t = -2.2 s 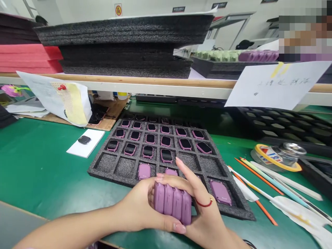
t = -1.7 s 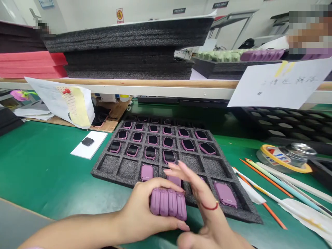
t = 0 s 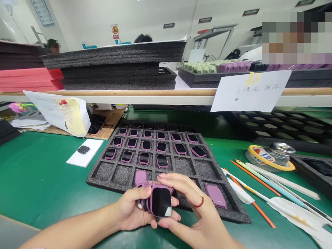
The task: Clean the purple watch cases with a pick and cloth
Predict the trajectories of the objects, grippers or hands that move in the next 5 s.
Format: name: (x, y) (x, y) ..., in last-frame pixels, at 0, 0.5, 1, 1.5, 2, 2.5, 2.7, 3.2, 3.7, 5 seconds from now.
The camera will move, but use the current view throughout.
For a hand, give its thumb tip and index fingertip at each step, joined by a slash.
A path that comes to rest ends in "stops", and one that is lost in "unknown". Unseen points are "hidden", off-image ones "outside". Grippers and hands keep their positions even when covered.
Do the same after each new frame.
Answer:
purple watch case: (161, 201) (163, 206) (163, 204) (165, 201) (183, 163) (179, 164) stops
purple watch case: (150, 199) (151, 202) (153, 200) (151, 197) (152, 194) (156, 197) (155, 197) (154, 198) (150, 191) (150, 193)
left hand: (150, 185)/(173, 202) (152, 190)/(170, 197) (154, 191)/(167, 191) (155, 186)/(162, 186) (159, 191)/(159, 182) (153, 183)/(162, 189) (151, 175)/(161, 197) (150, 174)/(161, 196) (148, 172)/(158, 184) (149, 174)/(160, 185)
right hand: (159, 216)/(162, 183) (187, 208)/(190, 185) (177, 227)/(162, 219) (163, 214)/(166, 186) (181, 169)/(180, 154) (164, 205)/(163, 180) (154, 214)/(160, 202) (155, 214)/(159, 202) (158, 187)/(159, 192) (177, 220)/(155, 208)

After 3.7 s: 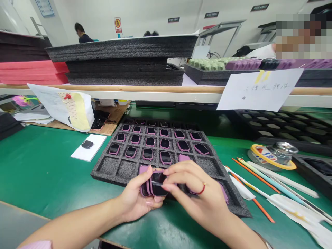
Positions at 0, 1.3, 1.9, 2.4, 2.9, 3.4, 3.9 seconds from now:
purple watch case: (158, 184) (158, 186) (163, 185) (174, 180) (210, 163) stops
purple watch case: (149, 186) (148, 186) (149, 182) (154, 184) (161, 190) (160, 187) (163, 191)
purple watch case: (144, 187) (143, 189) (143, 182) (146, 183) (149, 192) (149, 191) (150, 194)
left hand: (155, 166)/(164, 178) (156, 168)/(165, 180) (159, 170)/(164, 183) (162, 175)/(163, 183) (160, 170)/(171, 186) (156, 164)/(168, 182) (159, 168)/(174, 188)
right hand: (166, 180)/(167, 186) (185, 211)/(164, 200) (158, 199)/(161, 173) (174, 184)/(173, 167) (206, 157)/(202, 151) (164, 192)/(167, 196) (201, 161)/(199, 159)

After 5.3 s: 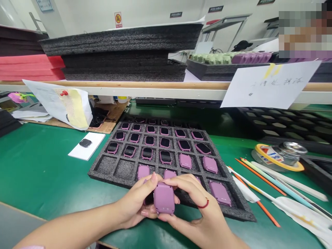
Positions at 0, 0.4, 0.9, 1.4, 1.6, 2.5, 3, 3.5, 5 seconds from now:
purple watch case: (164, 199) (141, 167) (124, 169) stops
purple watch case: (150, 196) (131, 162) (117, 151) (158, 194) (159, 193) (161, 193) (161, 194) (162, 200) (105, 166)
left hand: (163, 173)/(167, 189) (147, 161)/(146, 160) (132, 151)/(128, 149) (159, 168)/(167, 196) (159, 170)/(167, 192) (156, 168)/(176, 188) (159, 171)/(173, 188) (163, 179)/(165, 193) (104, 157)/(110, 155)
right hand: (160, 208)/(165, 182) (199, 161)/(195, 154) (214, 165)/(205, 158) (153, 212)/(159, 200) (157, 202)/(162, 198) (195, 170)/(197, 165) (185, 218)/(165, 208) (158, 209)/(157, 182) unknown

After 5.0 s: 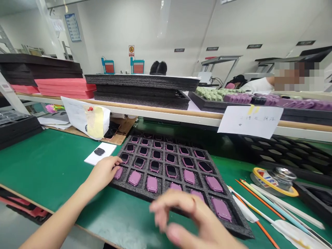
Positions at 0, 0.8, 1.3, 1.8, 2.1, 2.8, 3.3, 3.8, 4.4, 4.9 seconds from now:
stack of purple watch cases: hidden (155, 166) (158, 165) (188, 178) (168, 191) (182, 201) (181, 203) (181, 202) (176, 204) (177, 210)
left hand: (119, 164)/(123, 163) (133, 155)/(131, 152) (148, 161)/(145, 160) (171, 167)/(170, 174) (175, 175)/(179, 190) (183, 192)/(187, 199) (193, 230)/(189, 201) (194, 228)/(193, 204) (195, 228)/(192, 200) (187, 219)/(194, 201)

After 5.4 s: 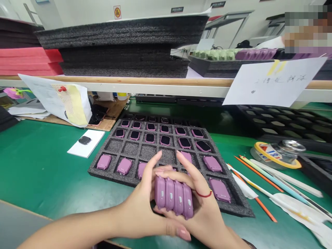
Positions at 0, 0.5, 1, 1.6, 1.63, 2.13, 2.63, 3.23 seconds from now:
stack of purple watch cases: (173, 196) (174, 195) (171, 196) (167, 195) stops
left hand: (188, 237)/(165, 157) (180, 202)/(177, 183) (177, 197)/(173, 181) (187, 220)/(175, 182) (187, 219)/(175, 182) (190, 228)/(174, 183) (188, 226)/(170, 179) (187, 222)/(172, 179)
right hand: (157, 204)/(178, 154) (159, 203)/(178, 156) (159, 199)/(174, 157) (158, 203)/(171, 160) (157, 203)/(171, 160) (157, 202)/(168, 162) (155, 209)/(160, 166) (155, 215)/(164, 165)

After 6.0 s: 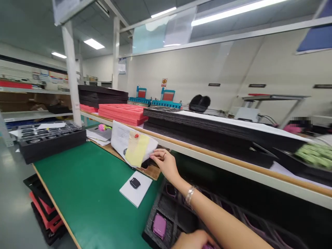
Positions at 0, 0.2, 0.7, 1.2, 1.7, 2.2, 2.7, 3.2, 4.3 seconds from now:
right hand: (150, 153)/(151, 150) (187, 180)/(185, 174) outside/(229, 236) outside outside outside outside outside outside

